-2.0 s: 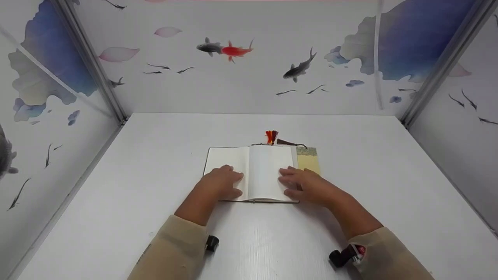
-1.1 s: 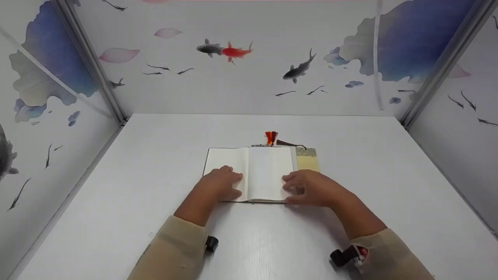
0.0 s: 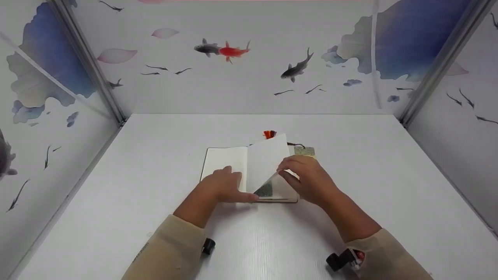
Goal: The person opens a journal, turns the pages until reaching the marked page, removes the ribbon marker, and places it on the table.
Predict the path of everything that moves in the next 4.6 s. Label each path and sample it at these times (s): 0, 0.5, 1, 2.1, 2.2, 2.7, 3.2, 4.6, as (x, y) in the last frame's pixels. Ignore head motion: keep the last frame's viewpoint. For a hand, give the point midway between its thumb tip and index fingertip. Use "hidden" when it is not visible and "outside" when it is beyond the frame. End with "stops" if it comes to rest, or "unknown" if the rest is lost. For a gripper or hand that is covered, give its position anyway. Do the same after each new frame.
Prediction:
left hand: (252, 190) (251, 186) (250, 182) (255, 172) (255, 172) (251, 175) (246, 181) (246, 185)
right hand: (283, 173) (282, 170) (284, 166) (285, 183) (284, 183) unknown

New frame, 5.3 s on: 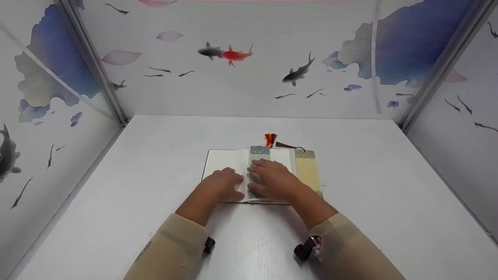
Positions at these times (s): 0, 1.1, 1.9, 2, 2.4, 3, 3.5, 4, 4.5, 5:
pale green bookmark with red tassel: (260, 171) (272, 173) (281, 174) (281, 174) (282, 174) (285, 172) (285, 173) (291, 169) (314, 165) (331, 171)
right hand: (252, 179) (266, 181) (273, 180) (274, 175) (282, 167) (292, 167) (297, 166) (303, 161) (326, 158) (342, 163)

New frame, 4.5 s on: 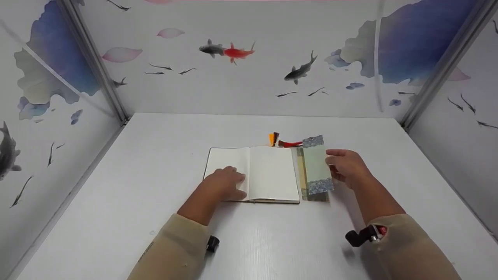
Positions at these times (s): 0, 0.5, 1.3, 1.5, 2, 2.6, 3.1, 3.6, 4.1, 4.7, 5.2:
pale green bookmark with red tassel: (317, 164) (334, 170) (333, 174) stops
left hand: (248, 185) (248, 185) (249, 185) (248, 185) (248, 185) (248, 185) (248, 185) (248, 185) (248, 185) (250, 185) (255, 193)
right hand: (328, 156) (344, 162) (345, 166) (342, 164) (316, 162) (288, 174) (284, 186) (284, 189) (287, 196) (290, 187) (285, 177)

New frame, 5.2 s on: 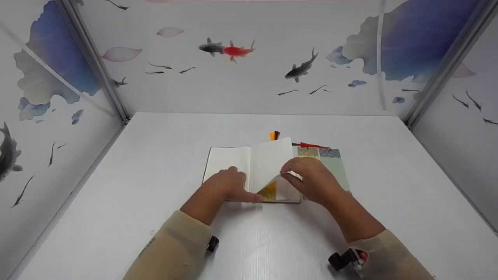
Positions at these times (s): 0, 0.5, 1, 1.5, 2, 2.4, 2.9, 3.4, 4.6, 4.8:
bright yellow bookmark with orange tassel: (268, 191) (268, 191) (268, 191) (268, 191) (268, 191) (268, 191) (268, 191) (268, 191) (264, 175) (268, 174)
left hand: (255, 192) (255, 190) (255, 167) (259, 161) (257, 170) (252, 180) (250, 186) stops
right hand: (285, 176) (285, 173) (289, 172) (285, 186) (284, 188) (285, 188) (284, 187) (283, 187) (258, 181) (262, 182)

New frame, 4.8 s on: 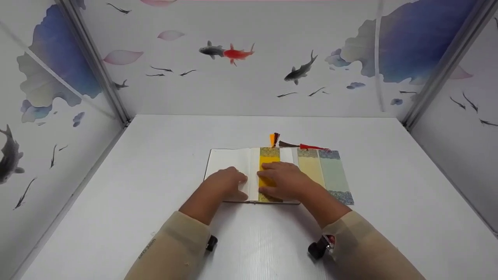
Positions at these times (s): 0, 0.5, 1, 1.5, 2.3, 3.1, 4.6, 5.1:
bright yellow bookmark with orange tassel: (270, 174) (280, 175) (282, 175) (284, 175) (287, 174) (294, 168) (357, 176) (357, 177)
right hand: (262, 183) (272, 184) (273, 179) (279, 174) (298, 168) (308, 158) (373, 169) (373, 169)

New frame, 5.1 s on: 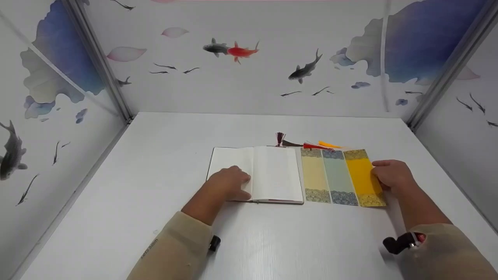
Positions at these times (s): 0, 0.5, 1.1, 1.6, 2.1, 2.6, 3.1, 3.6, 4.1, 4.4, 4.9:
left hand: (253, 187) (253, 187) (253, 187) (253, 187) (253, 188) (252, 188) (253, 188) (256, 187) (260, 193) (260, 188) (262, 160)
right hand: (377, 170) (370, 162) (325, 159) (296, 181) (292, 192) (291, 193) (292, 196) (297, 190) (295, 184) (294, 177) (294, 183)

